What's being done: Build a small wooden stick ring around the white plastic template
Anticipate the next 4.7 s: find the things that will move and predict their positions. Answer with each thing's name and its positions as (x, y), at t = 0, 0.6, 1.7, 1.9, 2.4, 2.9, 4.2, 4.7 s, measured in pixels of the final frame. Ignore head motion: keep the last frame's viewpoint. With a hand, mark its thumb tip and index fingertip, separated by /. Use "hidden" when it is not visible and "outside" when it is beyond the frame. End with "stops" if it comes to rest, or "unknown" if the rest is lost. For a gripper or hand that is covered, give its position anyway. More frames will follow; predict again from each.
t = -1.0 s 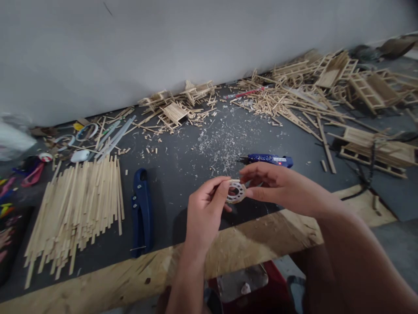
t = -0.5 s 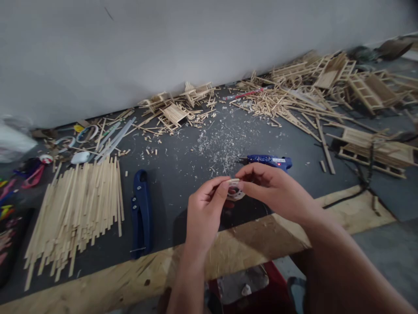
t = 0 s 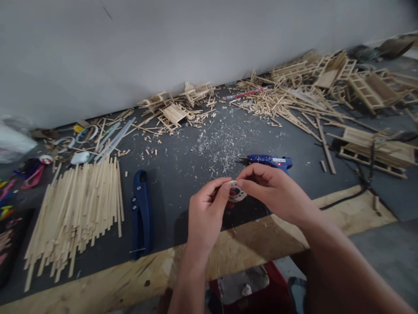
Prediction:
white plastic template with wooden stick ring: (236, 191) (236, 191) (234, 188) (235, 188) (236, 190) (238, 191) (248, 197) (263, 183)
left hand: (230, 185)/(232, 180) (230, 184)/(233, 180) (225, 183)/(229, 176) (225, 185)/(230, 178) (225, 185)/(231, 181) (229, 190)/(236, 182) (252, 197)/(253, 202) (230, 189)/(231, 189)
right hand: (239, 182)/(237, 185) (239, 181)/(236, 185) (238, 185)/(234, 186) (241, 187)/(237, 187) (243, 189)/(238, 188) (246, 192)/(242, 189) (267, 203)/(264, 197) (276, 182)/(272, 179)

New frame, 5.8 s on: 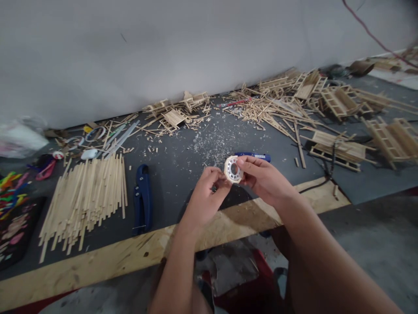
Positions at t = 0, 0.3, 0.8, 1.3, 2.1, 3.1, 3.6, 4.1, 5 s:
white plastic template with wooden stick ring: (234, 169) (234, 169) (235, 170) (235, 170) (231, 175) (318, 141) (254, 155) (228, 171) (210, 202)
left hand: (229, 181)/(235, 181) (226, 178)/(228, 185) (225, 176)/(225, 186) (228, 177)/(230, 184) (225, 179)/(224, 187) (184, 168)/(185, 174) (155, 164)/(156, 164) (208, 171)/(206, 161) (210, 198)/(214, 199)
right hand: (239, 161)/(237, 169) (239, 161)/(235, 167) (240, 163)/(237, 168) (240, 164)/(236, 169) (235, 169)/(234, 173) (306, 138)/(302, 136) (260, 150)/(259, 153) (233, 168)/(230, 167) (186, 157)/(185, 157)

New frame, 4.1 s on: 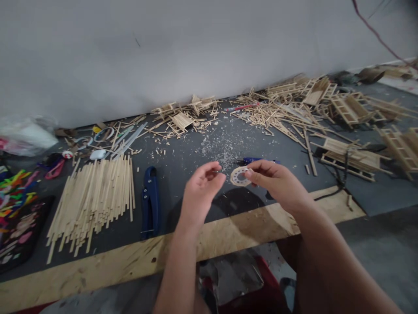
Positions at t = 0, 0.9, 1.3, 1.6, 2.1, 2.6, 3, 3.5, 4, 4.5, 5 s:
white plastic template with wooden stick ring: (241, 176) (222, 208) (221, 211) (217, 211) (221, 208) (221, 206) stops
left hand: (221, 176)/(218, 165) (222, 204)/(225, 205) (217, 209)/(223, 212) (213, 210)/(218, 212) (217, 206)/(223, 209) (218, 205)/(223, 207) (217, 204)/(222, 206) stops
right hand: (247, 174)/(243, 172) (197, 160)/(196, 160) (161, 155)/(162, 153) (158, 154)/(163, 155) (162, 154)/(161, 153) (161, 149)/(159, 152) (160, 154)/(158, 153) (162, 155)/(161, 156) (167, 151)/(164, 153) (171, 149)/(171, 149) (176, 148)/(176, 148)

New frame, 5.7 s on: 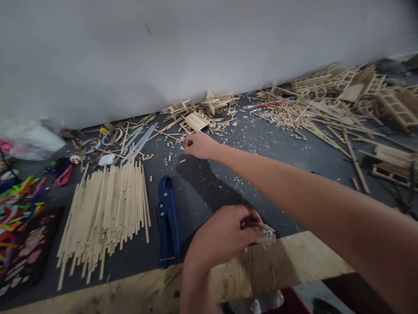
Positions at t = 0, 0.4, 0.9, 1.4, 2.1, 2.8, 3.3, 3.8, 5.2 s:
white plastic template with wooden stick ring: (264, 234) (262, 234) (200, 180) (241, 179) (247, 186) (252, 189) (261, 191) (251, 193) (257, 192)
short wooden stick piece: hidden (200, 142) (243, 166) (253, 185) (256, 191) (268, 193) hidden hidden hidden
left hand: (263, 230)/(264, 233) (262, 228)/(263, 230) (198, 181)/(181, 177) (245, 186)/(243, 178) (255, 197)/(251, 188) (250, 195)/(250, 188) (260, 200)/(260, 190) (249, 198)/(243, 191) (260, 201)/(256, 189)
right hand: (187, 152)/(189, 154) (199, 148)/(200, 149) (246, 163)/(245, 168) (258, 182)/(254, 184) (265, 192)/(260, 193) (271, 195)/(267, 182) (269, 199)/(258, 193) (278, 187)/(275, 188) (272, 194)/(266, 187)

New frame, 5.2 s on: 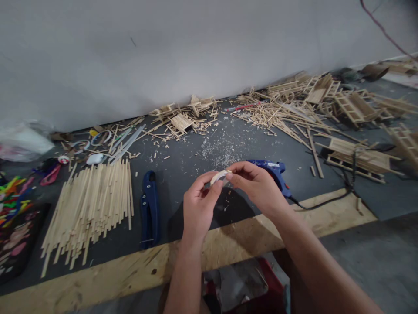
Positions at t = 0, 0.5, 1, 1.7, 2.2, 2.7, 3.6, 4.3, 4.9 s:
white plastic template with wooden stick ring: (219, 177) (224, 180) (231, 182) (229, 184) (233, 185) (233, 187) (234, 188) (235, 189) (237, 183)
left hand: (221, 184)/(220, 175) (220, 189)/(227, 182) (216, 183)/(220, 173) (218, 181)/(220, 176) (223, 187)/(226, 188) (225, 190)/(229, 190) (223, 196)/(228, 193) (225, 196)/(227, 194) (231, 192)/(228, 185)
right hand: (228, 177)/(227, 173) (237, 172)/(233, 172) (237, 174)/(235, 173) (231, 181)/(232, 185) (229, 185)/(225, 183) (230, 191)/(225, 187) (229, 194)/(226, 191) (232, 196)/(228, 193) (235, 182)/(228, 181)

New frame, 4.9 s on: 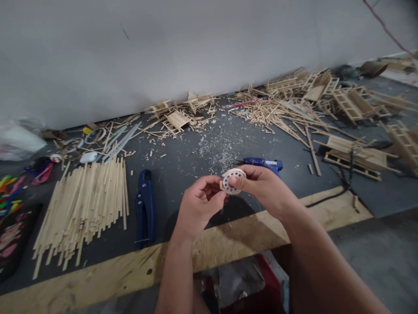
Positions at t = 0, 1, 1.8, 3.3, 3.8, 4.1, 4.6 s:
white plastic template with wooden stick ring: (233, 181) (221, 178) (218, 176) (220, 180) (220, 179) (230, 191) (232, 194)
left hand: (227, 191)/(225, 183) (216, 177)/(219, 179) (214, 175)/(215, 181) (216, 178)/(216, 183) (216, 179)/(216, 183) (225, 189)/(223, 190) (226, 192)/(225, 192)
right hand: (231, 181)/(225, 180) (229, 185)/(229, 181) (225, 186)/(225, 179) (227, 190)/(225, 189) (228, 192)/(224, 187) (236, 181)/(233, 182) (238, 183)/(236, 187)

